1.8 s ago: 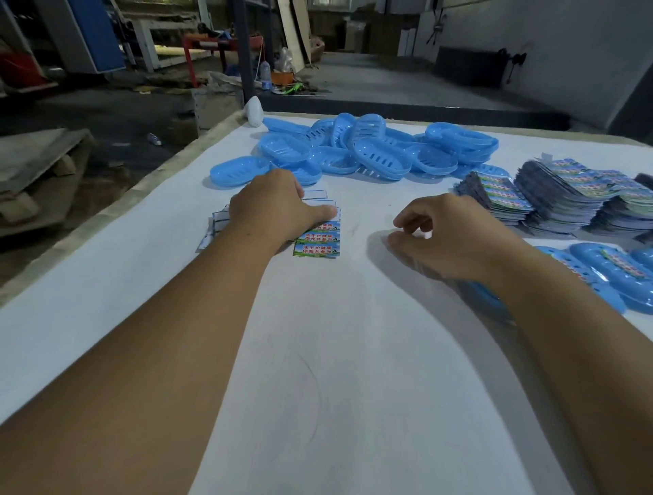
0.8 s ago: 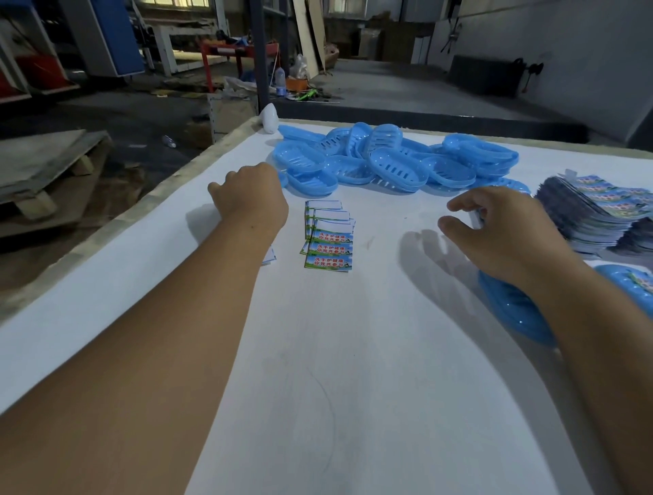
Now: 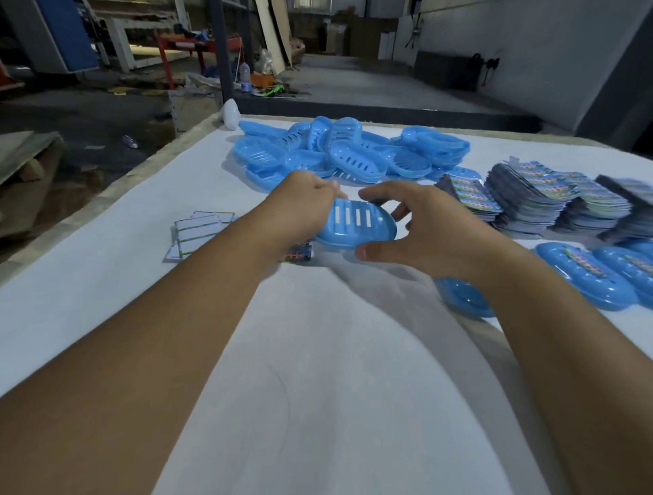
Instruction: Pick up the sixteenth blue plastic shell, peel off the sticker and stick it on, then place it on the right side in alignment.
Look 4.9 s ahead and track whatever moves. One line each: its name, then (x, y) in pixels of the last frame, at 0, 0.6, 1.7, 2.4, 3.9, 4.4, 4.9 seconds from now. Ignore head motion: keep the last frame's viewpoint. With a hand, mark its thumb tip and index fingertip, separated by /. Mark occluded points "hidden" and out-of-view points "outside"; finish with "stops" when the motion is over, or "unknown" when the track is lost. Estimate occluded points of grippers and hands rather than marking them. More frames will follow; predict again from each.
blue slotted plastic shell: (354, 225) (369, 245) stops
sticker backing sheet: (300, 248) (296, 240) (382, 191) (380, 202) (299, 236) (300, 252) (300, 252)
colorful label sticker: hidden hidden (380, 177) (378, 190) (389, 192) (378, 198) (381, 205)
colorful label sticker: hidden hidden (382, 200) (380, 214) (297, 240) (295, 244) hidden
colorful label sticker: (297, 255) (290, 254) (383, 224) (381, 236) (291, 253) stops
left hand: (335, 184)/(349, 208) (312, 234)/(272, 223) (355, 172)/(361, 193) (370, 186)/(376, 197) (285, 192)/(271, 200) (353, 184)/(339, 201) (379, 199)/(371, 212)
right hand: (357, 254)/(359, 193) (364, 263)/(371, 222) (392, 169)/(417, 156) (377, 176)/(372, 194) (409, 181)/(398, 204) (399, 190)/(392, 213) (386, 195)/(383, 213)

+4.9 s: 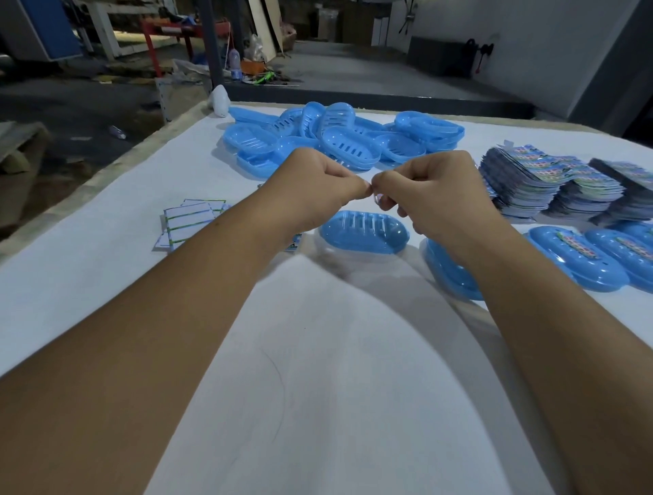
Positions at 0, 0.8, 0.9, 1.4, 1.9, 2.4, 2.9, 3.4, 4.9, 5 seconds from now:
blue slotted plastic shell: (363, 233) (363, 233) (363, 233) (363, 233) (363, 233) (363, 233) (363, 233) (359, 233) (471, 275) (457, 277)
colorful label sticker: (374, 190) (370, 187) (369, 191) (363, 215) (365, 220) (366, 221) (361, 220) (355, 219) hidden hidden
left hand: (373, 183)/(365, 197) (357, 172)/(348, 187) (356, 178)/(340, 194) (356, 205)/(341, 218) (357, 207)/(339, 217) (358, 204)/(338, 202) (339, 192)/(328, 195) (298, 171)/(301, 171) (309, 182)/(301, 189) (311, 186)/(303, 194)
right hand: (380, 179)/(377, 198) (384, 181)/(390, 204) (385, 183)/(389, 203) (373, 205)/(398, 225) (374, 211)/(398, 226) (372, 213)/(402, 230) (375, 206)/(401, 225) (360, 216)/(357, 183) (407, 238)/(424, 213) (395, 231)/(410, 208)

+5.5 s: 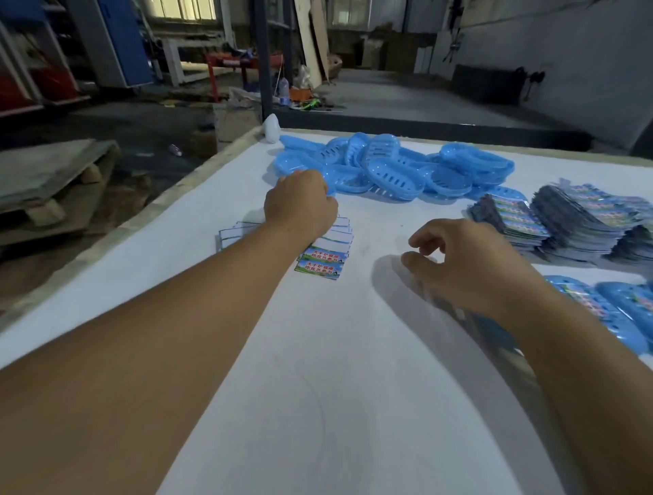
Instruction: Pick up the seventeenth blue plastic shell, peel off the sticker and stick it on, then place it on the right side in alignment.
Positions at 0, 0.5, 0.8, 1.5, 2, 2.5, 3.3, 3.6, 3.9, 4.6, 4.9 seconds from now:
blue slotted plastic shell: (299, 162) (299, 162) (322, 164) (398, 219) (408, 258) (410, 271) stops
sticker backing sheet: (326, 251) (326, 251) (326, 251) hidden hidden hidden (332, 248) (346, 216) (399, 212) (414, 213) (413, 214)
colorful label sticker: (323, 256) (323, 256) (323, 256) hidden hidden hidden hidden (347, 225) (399, 222) (413, 222) (410, 224)
colorful label sticker: (318, 268) (318, 268) (318, 268) hidden hidden hidden (325, 269) (341, 245) (403, 247) (415, 247) (413, 248)
left hand: (328, 192)/(321, 189) (321, 189)/(322, 193) (315, 155)/(314, 164) (357, 201)/(372, 206) (406, 244)/(402, 214) (409, 279)/(417, 237) (351, 249)/(322, 220) (348, 197)/(337, 185) (387, 201)/(380, 195) (402, 218)/(394, 189) (409, 218)/(400, 194)
right hand: (405, 250)/(409, 241) (409, 245)/(412, 238) (410, 244)/(413, 239) (400, 235)/(428, 190) (410, 270)/(421, 247) (417, 290)/(422, 253) (426, 240)/(429, 233) (428, 228)/(426, 220) (409, 222)/(432, 215) (422, 222)/(432, 226) (409, 217)/(413, 239)

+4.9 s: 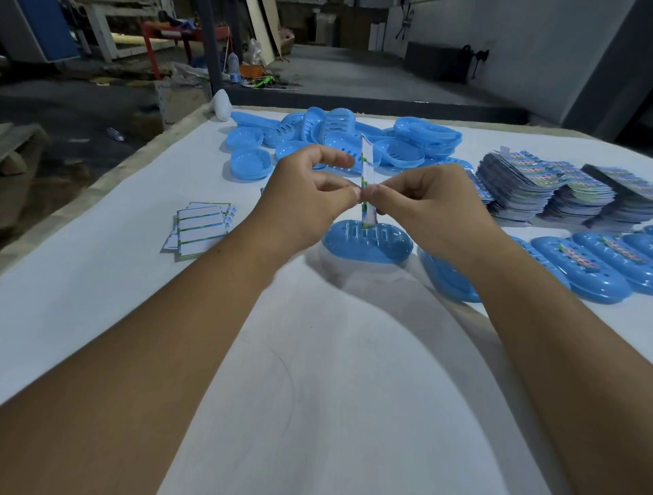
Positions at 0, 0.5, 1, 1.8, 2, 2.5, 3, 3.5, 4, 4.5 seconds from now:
sticker backing sheet: (367, 182) (369, 184) (355, 184) (326, 193) (317, 199) (297, 215) hidden hidden hidden hidden
colorful label sticker: (366, 194) (370, 195) (373, 191) (369, 194) (384, 190) (381, 192) (371, 193) (368, 194) (372, 194) (368, 226)
colorful label sticker: (369, 215) (365, 218) (356, 214) (327, 219) (317, 224) (298, 232) hidden hidden hidden hidden
left hand: (364, 186)/(355, 163) (355, 189)/(347, 168) (338, 190)/(327, 168) (303, 190)/(287, 165) (295, 194)/(281, 169) (280, 194)/(271, 185) (369, 191)/(367, 202) (363, 174)/(360, 192) (354, 185)/(351, 202) (356, 215)/(342, 231)
right hand: (364, 185)/(370, 207) (371, 187)/(372, 207) (390, 182)/(387, 202) (391, 182)/(390, 201) (397, 179)/(395, 196) (394, 181)/(390, 200) (376, 191)/(381, 209) (378, 181)/(371, 200) (393, 187)/(398, 210) (377, 217)/(405, 234)

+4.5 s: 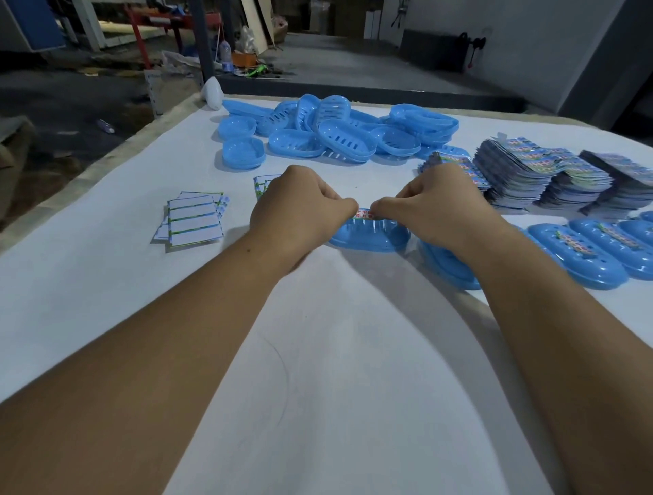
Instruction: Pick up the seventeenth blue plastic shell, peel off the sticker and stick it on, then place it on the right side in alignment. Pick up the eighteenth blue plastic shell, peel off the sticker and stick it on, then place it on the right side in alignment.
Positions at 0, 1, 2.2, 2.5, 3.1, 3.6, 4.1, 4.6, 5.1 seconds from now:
blue slotted plastic shell: (367, 233) (367, 233) (358, 231) (378, 250) (439, 264) (469, 264) (462, 269) stops
blue slotted plastic shell: (243, 152) (243, 152) (243, 152) (243, 152) (243, 152) (243, 152) (243, 152) (249, 133) (357, 170)
colorful label sticker: (364, 214) (366, 218) (363, 225) (373, 233) hidden hidden hidden hidden hidden
left hand: (352, 204)/(337, 220) (355, 208)/(340, 218) (337, 172)/(326, 181) (336, 174)/(325, 184) (337, 179)/(326, 192) (339, 186)/(327, 198) (243, 154)/(240, 141) (244, 142)/(238, 146) (310, 156)/(324, 162)
right hand: (373, 206)/(401, 222) (371, 211)/(392, 225) (344, 247)/(334, 192) (337, 249)/(351, 221) (379, 250)/(398, 220) (408, 250)/(413, 219) (370, 230)/(378, 188) (370, 215)/(380, 171) (365, 198)/(380, 138)

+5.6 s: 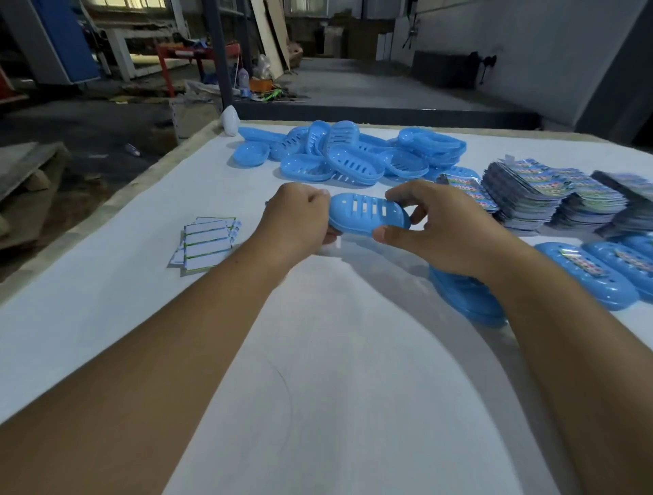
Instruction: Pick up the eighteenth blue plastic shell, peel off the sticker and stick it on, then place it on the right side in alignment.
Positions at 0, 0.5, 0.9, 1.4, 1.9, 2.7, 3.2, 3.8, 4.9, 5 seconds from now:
blue slotted plastic shell: (367, 214) (368, 233) (362, 237) stops
sticker backing sheet: (296, 230) (296, 230) (296, 230) (289, 216) (281, 214) (362, 167) (363, 176) (368, 177) (296, 221) (293, 222)
colorful label sticker: (292, 245) (292, 245) (292, 245) (284, 244) (276, 243) (369, 199) (367, 209) (372, 211) (381, 208) (381, 208)
left hand: (319, 194)/(330, 209) (366, 246)/(358, 205) (319, 206)/(286, 186) (286, 229)/(273, 226) (275, 224)/(261, 217) (349, 187)/(349, 205) (359, 204)/(362, 214) (355, 207)/(356, 218) (277, 209)/(257, 219) (278, 220)/(253, 223)
right hand: (376, 231)/(386, 197) (372, 248)/(381, 218) (371, 233)/(384, 212) (379, 223)/(391, 208) (381, 221)/(394, 206) (386, 194)/(409, 191) (376, 202)/(386, 209) (382, 199)/(380, 212) (398, 196)/(398, 215) (396, 196)/(397, 215)

